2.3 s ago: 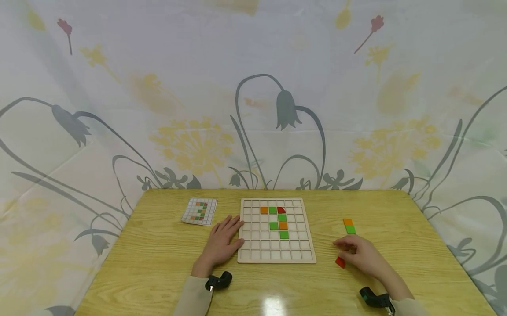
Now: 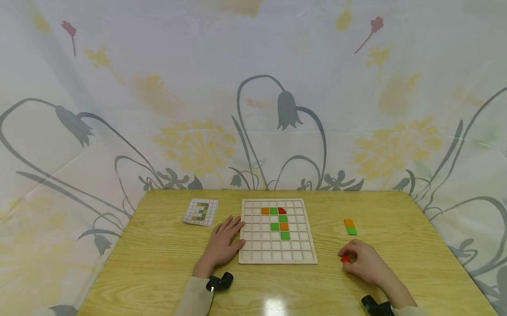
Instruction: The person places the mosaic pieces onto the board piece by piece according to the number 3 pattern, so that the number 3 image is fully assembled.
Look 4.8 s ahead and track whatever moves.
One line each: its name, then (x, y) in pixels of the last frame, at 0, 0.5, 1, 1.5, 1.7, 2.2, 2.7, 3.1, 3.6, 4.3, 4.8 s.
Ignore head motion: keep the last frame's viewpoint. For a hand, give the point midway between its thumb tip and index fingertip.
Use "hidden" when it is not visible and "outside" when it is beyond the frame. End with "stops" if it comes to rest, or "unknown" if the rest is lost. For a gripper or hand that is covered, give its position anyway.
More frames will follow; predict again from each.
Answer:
red quarter-circle mosaic piece: (346, 259) (342, 254) (320, 245) (302, 238) (295, 238) (288, 239) (287, 240) (286, 242) stops
right hand: (342, 261) (339, 254) (316, 245) (299, 239) (293, 239) (286, 241) (285, 241) (288, 243) (287, 244) (288, 244) (296, 238)

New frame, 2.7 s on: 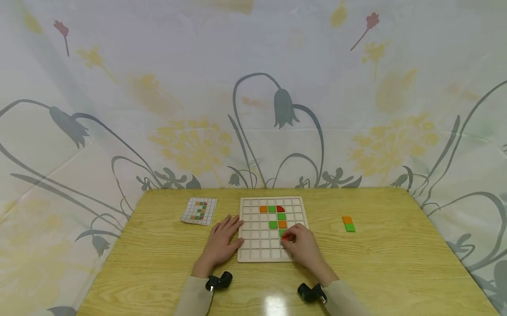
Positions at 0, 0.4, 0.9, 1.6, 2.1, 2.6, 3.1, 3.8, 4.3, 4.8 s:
right hand: (283, 239) (286, 241) (286, 242) (286, 242) (295, 236) (311, 231) (330, 225) (351, 225) stops

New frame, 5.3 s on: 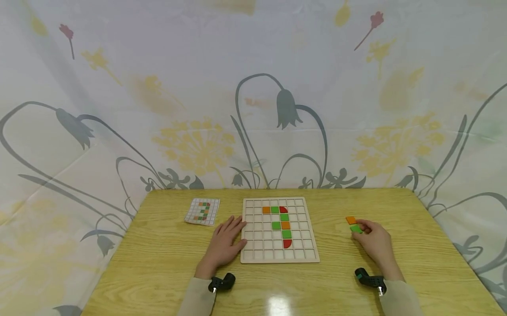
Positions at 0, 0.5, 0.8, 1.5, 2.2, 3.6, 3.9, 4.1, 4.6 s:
green square mosaic piece: (356, 229) (357, 230) (358, 230) (352, 228) (328, 231) (284, 241) (279, 243) stops
right hand: (355, 227) (356, 228) (357, 228) (350, 227) (327, 229) (285, 241) (280, 244) stops

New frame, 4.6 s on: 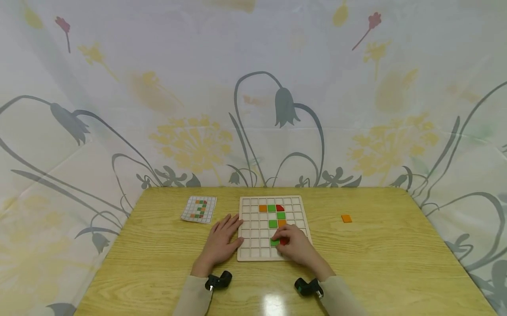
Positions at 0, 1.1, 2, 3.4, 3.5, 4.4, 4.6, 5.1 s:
right hand: (276, 243) (282, 236) (319, 218) (347, 213) (347, 215) stops

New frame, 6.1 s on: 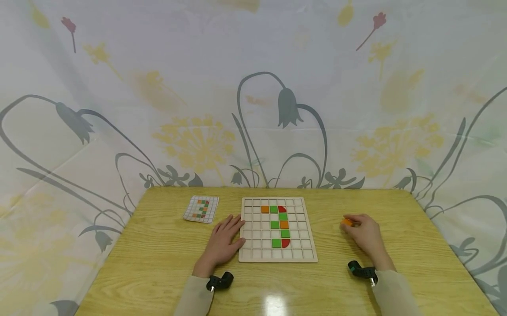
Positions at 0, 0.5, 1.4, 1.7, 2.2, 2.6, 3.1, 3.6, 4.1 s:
orange square mosaic piece: (347, 222) (336, 221) (302, 227) (292, 231) (277, 235) (270, 238) (268, 240) stops
right hand: (344, 220) (333, 219) (300, 226) (289, 230) (275, 235) (268, 238) stops

